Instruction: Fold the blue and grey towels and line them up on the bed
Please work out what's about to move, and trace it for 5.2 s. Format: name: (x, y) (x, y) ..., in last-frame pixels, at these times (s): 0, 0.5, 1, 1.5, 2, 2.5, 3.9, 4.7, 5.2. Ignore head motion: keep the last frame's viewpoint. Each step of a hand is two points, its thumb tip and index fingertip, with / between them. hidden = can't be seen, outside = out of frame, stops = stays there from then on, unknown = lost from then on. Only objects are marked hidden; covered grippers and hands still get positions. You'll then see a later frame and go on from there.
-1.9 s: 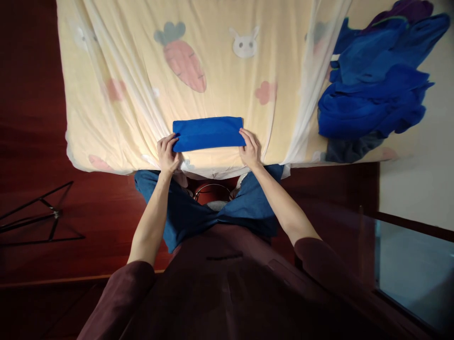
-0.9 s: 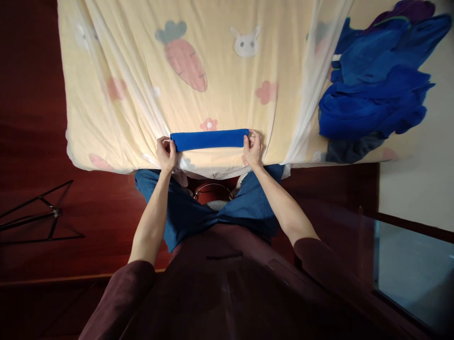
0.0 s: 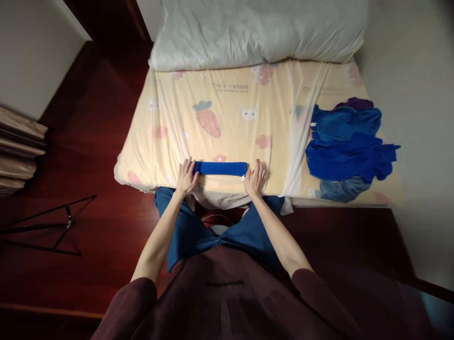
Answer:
blue towel: (221, 168) (217, 168) (217, 168) (216, 168) (212, 167) (152, 150) (139, 149) (144, 139) (144, 139)
left hand: (199, 172)/(196, 160) (195, 185)/(189, 170) (196, 174)/(197, 180) (195, 166)/(192, 170) (192, 182)/(190, 175) (160, 172)/(159, 167) (147, 170)/(146, 165) (180, 225)/(181, 216) (184, 217)/(182, 209)
right hand: (249, 170)/(252, 160) (239, 183)/(242, 173) (238, 173)/(237, 177) (240, 167)/(242, 173) (236, 159)/(239, 158) (128, 143)/(132, 127) (105, 138)/(109, 127) (234, 198)/(238, 195) (314, 183)/(318, 177)

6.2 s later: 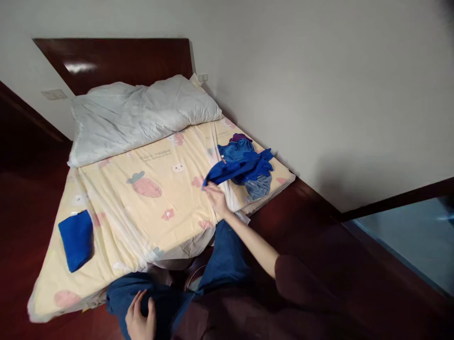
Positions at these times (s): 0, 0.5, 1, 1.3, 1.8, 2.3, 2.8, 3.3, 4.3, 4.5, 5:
blue towel: (231, 171) (169, 235) (169, 240) (173, 242) (163, 269) (148, 295) (170, 292) (166, 318) (167, 248) (168, 218) (174, 219)
left hand: (151, 297)/(148, 291) (144, 292)/(144, 283) (138, 299)/(143, 298) (145, 295)/(145, 300) outside (168, 301)/(169, 290) outside outside (4, 327)/(19, 310) (11, 287)/(23, 273) (19, 289)/(23, 287)
right hand: (208, 193)/(202, 191) (156, 297)/(146, 297) (166, 284)/(157, 285) (178, 243)/(167, 244) (197, 248)/(196, 252) (165, 291)/(182, 284) (205, 265)/(214, 259) (238, 286)/(233, 287) (230, 186)/(230, 184) (234, 171)/(233, 168) (246, 181)/(246, 180)

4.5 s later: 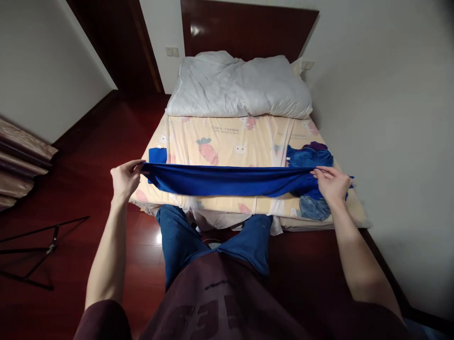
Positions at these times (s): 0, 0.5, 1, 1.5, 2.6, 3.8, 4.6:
blue towel: (226, 180) (231, 183) (228, 176) (224, 164) (219, 184) (220, 188) (220, 183)
left hand: (142, 165)/(146, 162) (145, 169)/(145, 169) (157, 146)/(160, 146) (159, 174)/(164, 170) (173, 186)/(175, 185) unknown
right hand: (314, 170)/(313, 168) (325, 187)/(322, 186) (310, 160)/(307, 159) (288, 183)/(286, 180) (269, 186)/(266, 182) (262, 164)/(263, 162) (260, 169)/(266, 165)

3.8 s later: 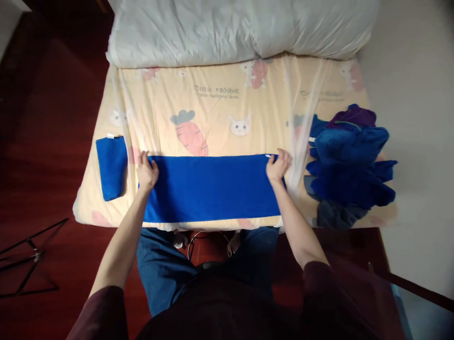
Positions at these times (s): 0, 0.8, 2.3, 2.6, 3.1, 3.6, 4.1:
right hand: (271, 156)/(272, 151) (267, 162)/(276, 154) (248, 250)/(249, 235) (236, 248)/(235, 237) (218, 235)/(218, 229) (213, 223)/(212, 221) (213, 218)/(212, 218)

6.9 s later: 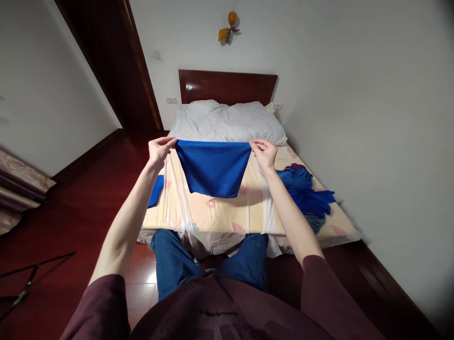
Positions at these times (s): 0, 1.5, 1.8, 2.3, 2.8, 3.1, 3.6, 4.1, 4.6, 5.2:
blue towel: (214, 167) (222, 199) (218, 171) (214, 203) (216, 204) (216, 207) (216, 208) stops
left hand: (177, 139)/(175, 139) (196, 170)/(193, 169) (192, 152)/(191, 151) (195, 217)/(194, 217) (194, 220)/(190, 223) (194, 225)/(192, 226) (194, 229)/(193, 229) (195, 208)/(194, 210) (197, 188)/(196, 189) (196, 184)/(196, 184)
right hand: (250, 141)/(252, 143) (258, 170)/(263, 169) (249, 155)/(254, 157) (234, 218)/(238, 220) (238, 224)/(241, 223) (239, 226)/(241, 225) (240, 229)/(241, 227) (235, 211)/(237, 210) (231, 190)/(232, 191) (233, 186)/(233, 188)

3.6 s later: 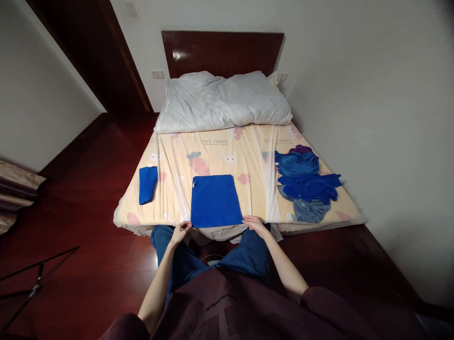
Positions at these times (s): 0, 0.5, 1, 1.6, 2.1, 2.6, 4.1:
left hand: (193, 226)/(192, 225) (193, 203)/(192, 204) (194, 180)/(193, 181) (193, 175)/(193, 176) (196, 179)/(195, 178) (195, 169)/(196, 165) (204, 221)/(203, 210)
right hand: (242, 222)/(243, 219) (235, 203)/(237, 202) (231, 180)/(232, 181) (232, 175)/(232, 176) (229, 177)/(229, 177) unknown

